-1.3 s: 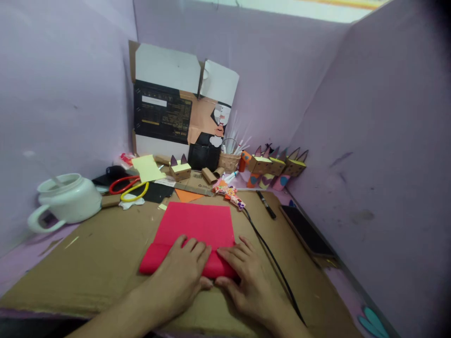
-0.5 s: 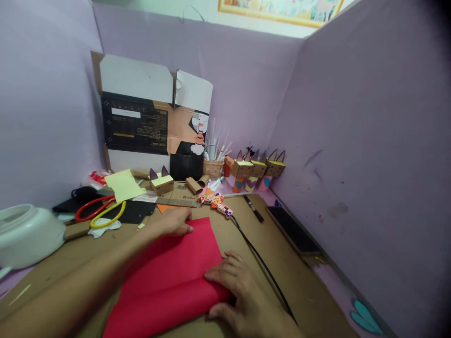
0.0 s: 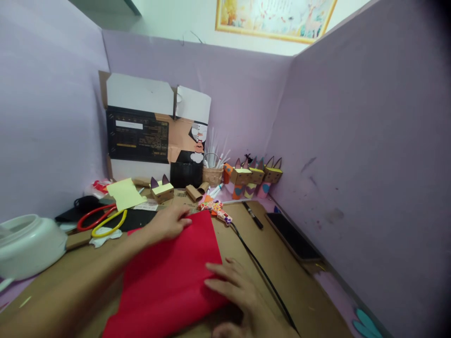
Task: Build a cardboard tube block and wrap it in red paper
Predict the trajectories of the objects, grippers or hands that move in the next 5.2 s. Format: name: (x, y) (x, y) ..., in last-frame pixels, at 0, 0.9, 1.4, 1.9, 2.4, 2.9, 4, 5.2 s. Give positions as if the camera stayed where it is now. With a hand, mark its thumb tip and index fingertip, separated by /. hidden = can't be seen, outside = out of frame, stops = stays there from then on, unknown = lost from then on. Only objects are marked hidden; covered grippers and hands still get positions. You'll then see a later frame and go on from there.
red paper sheet: (171, 277) (181, 206) (187, 207) (194, 207) (185, 224) (182, 230) (186, 230) (187, 228)
left hand: (189, 221)/(183, 224) (169, 212)/(174, 202) (189, 237)/(185, 223) (184, 232)/(180, 229) (171, 231)/(164, 220) (153, 222)/(152, 210) (187, 240)/(185, 232) (180, 234)/(181, 223)
right hand: outside/(210, 281) (206, 251)/(205, 231) (203, 257)/(200, 240) (204, 250)/(201, 242) (203, 251)/(199, 247) (207, 249)/(203, 246) (194, 260)/(195, 255) (201, 264)/(202, 241)

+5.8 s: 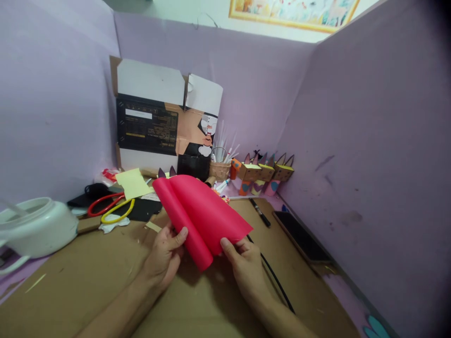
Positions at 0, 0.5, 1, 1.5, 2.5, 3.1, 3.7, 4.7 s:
red paper sheet: (201, 216) (194, 212) (195, 215) (170, 203) (195, 220) (210, 208) (193, 222) hidden
left hand: (194, 227)/(188, 214) (188, 223)/(184, 209) (190, 223)/(186, 211) (168, 214)/(167, 198) (160, 216)/(157, 204) (174, 226)/(171, 219) (200, 252)/(202, 229) unknown
right hand: (220, 238)/(218, 246) (220, 245)/(217, 240) (219, 241)/(221, 247) (229, 233)/(227, 235) (226, 243)/(228, 217) (227, 246)/(235, 224) (210, 262)/(195, 242) (233, 232)/(241, 234)

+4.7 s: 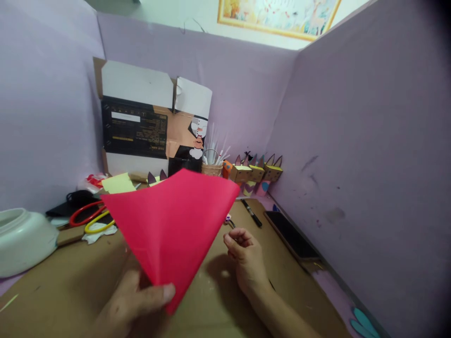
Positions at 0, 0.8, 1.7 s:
red paper sheet: hidden (206, 215) (211, 233)
right hand: (224, 236)/(232, 236) (208, 252)/(204, 235) (208, 255)/(207, 232)

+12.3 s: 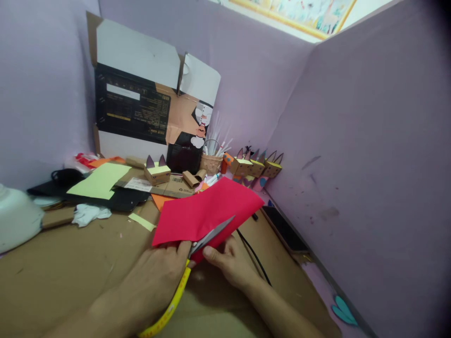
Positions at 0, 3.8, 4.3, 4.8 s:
red paper sheet: (208, 216) (224, 209) (221, 198) (213, 197)
brown cardboard tube: hidden hidden (209, 226) (176, 228)
right hand: (203, 251)/(195, 241) (238, 219)/(236, 200) (234, 207)/(235, 189) (224, 225)/(221, 210)

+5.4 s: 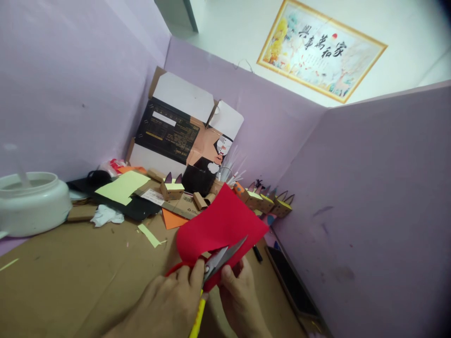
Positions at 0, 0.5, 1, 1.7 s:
scissors with red and yellow handles: (205, 271) (204, 270) (203, 270) (198, 278)
right hand: (225, 268)/(221, 248) (222, 264)/(223, 244) (223, 265)/(224, 245) (236, 258)/(229, 241)

